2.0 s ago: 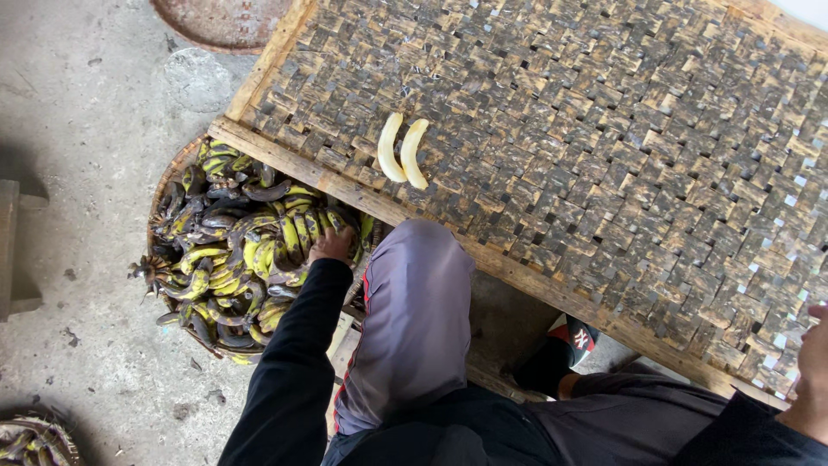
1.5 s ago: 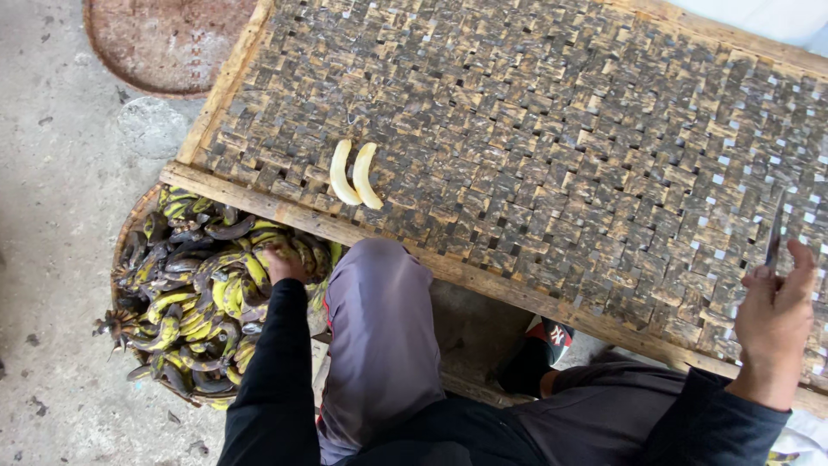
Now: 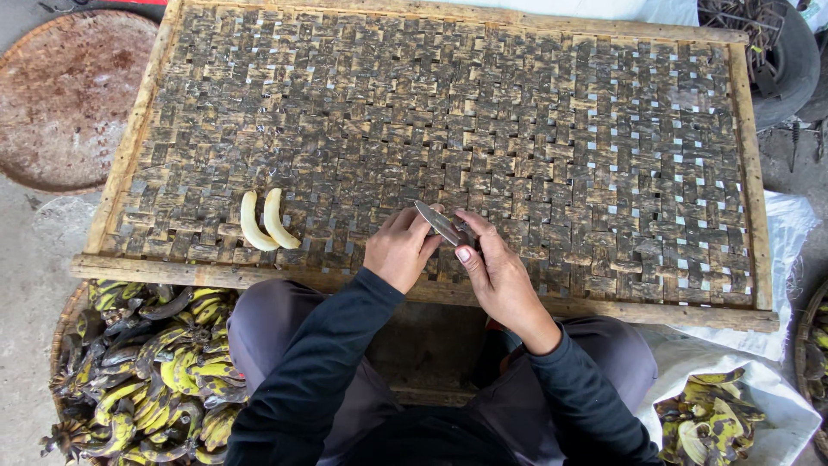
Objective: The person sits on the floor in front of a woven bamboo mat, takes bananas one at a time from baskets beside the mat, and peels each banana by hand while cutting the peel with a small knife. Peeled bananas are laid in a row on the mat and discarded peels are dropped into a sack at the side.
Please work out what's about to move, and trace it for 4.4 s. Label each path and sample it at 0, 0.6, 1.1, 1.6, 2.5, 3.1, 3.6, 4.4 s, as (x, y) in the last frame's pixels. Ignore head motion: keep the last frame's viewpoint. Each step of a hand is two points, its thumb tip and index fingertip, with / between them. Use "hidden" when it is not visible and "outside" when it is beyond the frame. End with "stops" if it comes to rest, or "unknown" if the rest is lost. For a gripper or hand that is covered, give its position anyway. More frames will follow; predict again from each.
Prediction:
small knife: (442, 228) (526, 210) (467, 222) (464, 240) (496, 218) (566, 210) (497, 221) (516, 216)
small banana: (440, 228) (391, 195) (433, 232) (438, 236) (445, 244) stops
banana peel: hidden hidden hidden hidden hidden (505, 235) (478, 248) (481, 257)
left hand: (436, 240)/(437, 207) (405, 207)/(385, 175) (408, 211)/(431, 199) (417, 222)/(447, 214) (429, 223)/(439, 210) (447, 225)/(449, 202) (452, 230)/(455, 204) (456, 232)/(457, 195)
right hand: (460, 248)/(465, 213) (536, 211)/(519, 203) (457, 245)/(475, 208) (452, 241)/(463, 228) (465, 235)/(473, 229) (528, 223)/(529, 220) (463, 248)/(482, 232) (478, 253)/(495, 236)

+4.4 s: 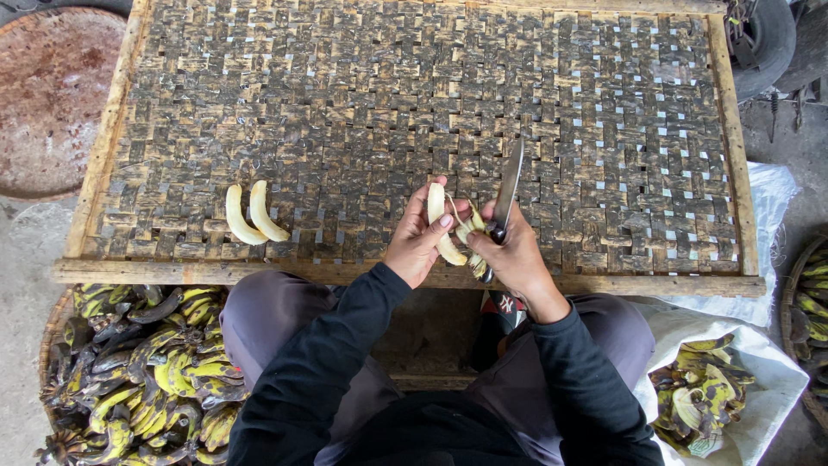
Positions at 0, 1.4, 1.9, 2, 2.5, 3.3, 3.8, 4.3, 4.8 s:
small knife: (506, 197) (430, 214) (391, 231) (390, 234) (381, 221) (383, 192) (461, 126) (537, 116) (588, 105)
small banana: (439, 227) (395, 187) (373, 192) (373, 192) (388, 200) (409, 219) (358, 173) (287, 198) (287, 198)
left hand: (447, 215)/(446, 179) (361, 164)/(370, 149) (337, 174)/(343, 158) (338, 174)/(345, 159) (357, 175)/(370, 165) (396, 181)/(404, 181) (365, 136)/(358, 121) (212, 172)/(189, 144) (259, 330)/(223, 317)
right hand: (470, 236)/(486, 217) (460, 236)/(454, 210) (407, 248)/(405, 209) (409, 249)/(407, 210) (407, 240)/(406, 205) (418, 211)/(413, 191) (493, 158)/(480, 118) (556, 142)/(554, 107) (601, 136)/(604, 113)

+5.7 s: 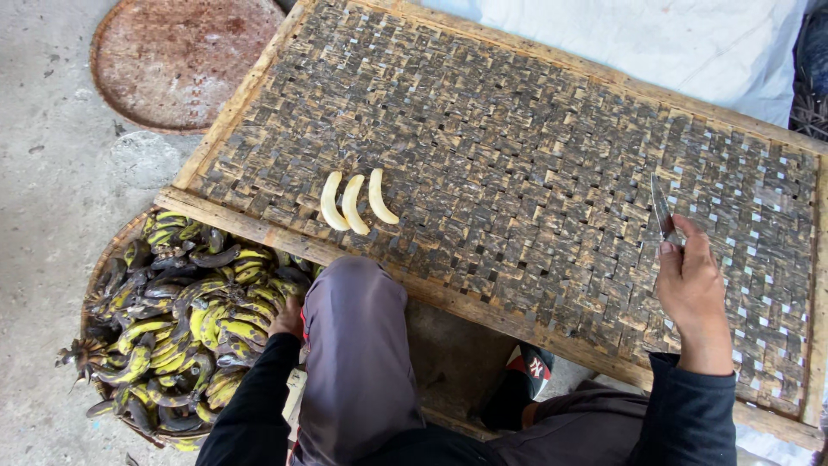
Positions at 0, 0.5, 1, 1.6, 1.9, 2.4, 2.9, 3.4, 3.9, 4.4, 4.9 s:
small knife: (664, 214) (627, 206) (554, 226) (509, 228) (505, 219) (600, 222) (822, 389) outside (537, 237) (546, 246) (621, 247)
small banana: hidden (195, 243) (523, 218) (511, 231) (520, 237) (473, 183) (501, 223) (537, 243) (532, 250) (540, 263) (557, 256)
left hand: (312, 303)/(298, 281) (213, 255)/(192, 229) (532, 231)/(532, 207) (505, 250)/(509, 221) (507, 251)/(509, 228) (489, 198)/(481, 167) (503, 214)/(508, 196) (539, 264)/(547, 224) (533, 268)/(529, 240) (537, 282)/(536, 252) (542, 291)/(539, 239)
right hand: (668, 246)/(680, 220) (631, 235)/(635, 212) (563, 249)/(576, 205) (529, 254)/(547, 225) (527, 249)/(539, 231) (604, 222)/(593, 214) (827, 405)/(804, 390) outside (560, 271)/(561, 234) (549, 262)/(556, 249) (576, 248)/(568, 252)

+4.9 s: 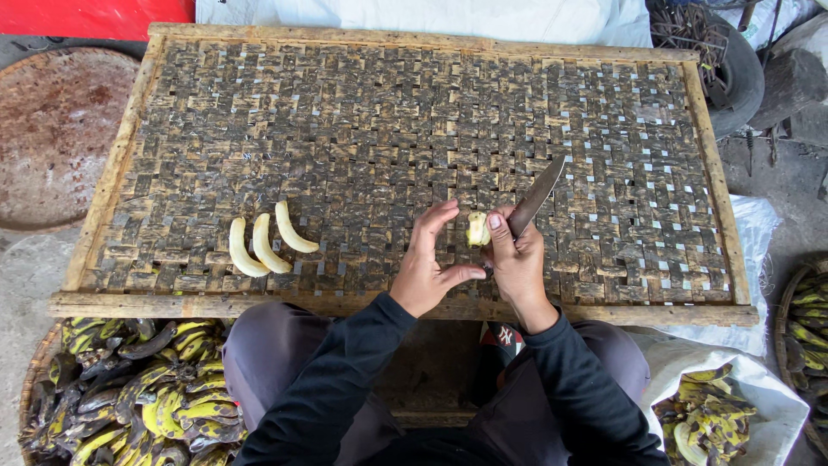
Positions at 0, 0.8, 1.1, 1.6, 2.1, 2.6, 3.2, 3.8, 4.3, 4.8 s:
small knife: (530, 203) (531, 201) (467, 225) (736, 375) (497, 245) (425, 245) (448, 229) (470, 225) (458, 220) (473, 217)
small banana: (479, 230) (437, 232) (410, 227) (411, 222) (411, 226) (432, 229) (423, 223) (424, 230) (435, 230) (439, 232)
left hand: (473, 269)/(452, 222) (421, 221)/(431, 201) (386, 209)/(412, 208) (387, 206)/(422, 202) (386, 215)/(406, 198) (423, 225)/(425, 201) (405, 219)/(412, 201) (403, 220)/(413, 201) (419, 227)/(425, 221) (449, 241)/(434, 222)
right hand: (492, 217)/(488, 223) (502, 219)/(499, 221) (471, 254)/(471, 240) (735, 362)/(741, 378) (502, 267)/(509, 237) (442, 256)/(439, 238) (431, 253)/(432, 245) (439, 245)/(436, 245) (429, 249)/(439, 236) (450, 239)/(460, 232)

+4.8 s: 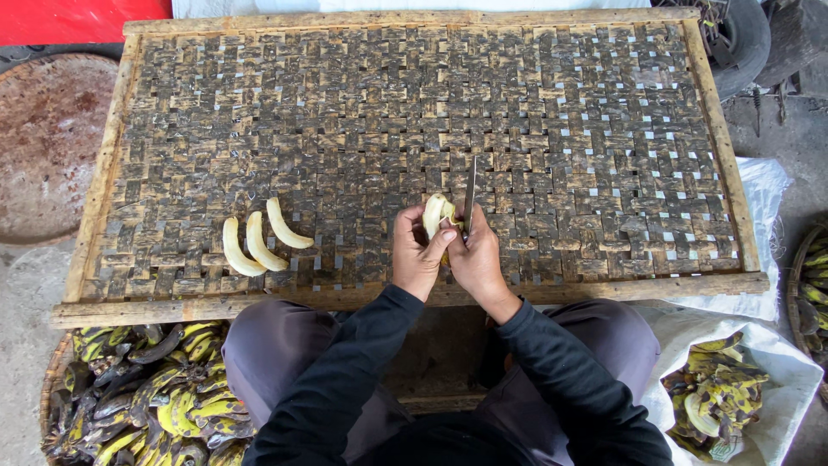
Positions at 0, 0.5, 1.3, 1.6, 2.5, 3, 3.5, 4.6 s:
small knife: (470, 201) (461, 203) (483, 198) (559, 177) (815, 301) (413, 266) (415, 266) (417, 229)
small banana: (436, 217) (415, 217) (431, 228) (435, 227) (419, 229) (399, 225) (408, 234) (434, 255)
banana peel: hidden (442, 209) (456, 204) (514, 192) hidden hidden hidden hidden
left hand: (447, 226)/(430, 208) (421, 215)/(417, 204) (424, 214)/(428, 201) (423, 216)/(427, 194) (395, 202)/(409, 191) (369, 205)/(381, 193) (376, 211)/(389, 199) (423, 220)/(431, 221)
right hand: (447, 224)/(457, 216) (436, 226)/(440, 212) (448, 221)/(453, 207) (512, 201)/(512, 191) (784, 309)/(804, 305) (431, 288)/(426, 253) (433, 286)/(432, 250) (448, 250)/(447, 227)

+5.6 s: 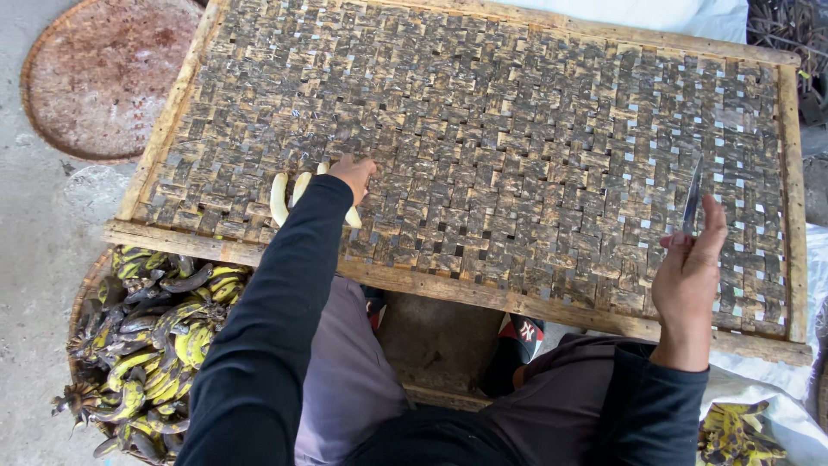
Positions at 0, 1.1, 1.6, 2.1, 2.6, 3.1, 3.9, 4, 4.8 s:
small knife: (692, 205) (744, 286) (734, 281) (736, 261) (738, 258) (726, 258) (516, 208) (508, 213) (496, 180)
small banana: hidden hidden hidden hidden hidden (209, 331) (489, 217) (483, 222) (452, 188)
left hand: (372, 178)/(380, 156) (266, 311)/(257, 284) (272, 304)/(266, 299) (268, 310)/(251, 302) (264, 300)/(225, 310) (174, 307)/(182, 317) (496, 227)/(496, 193) (494, 231)/(491, 196) (461, 189)/(450, 165)
right hand: (683, 234)/(716, 198) (750, 262)/(790, 253) (727, 263)/(769, 252) (715, 257)/(757, 247) (712, 258)/(755, 246) (703, 253)/(747, 237) (523, 236)/(528, 195) (515, 239)/(526, 199) (503, 185)/(491, 178)

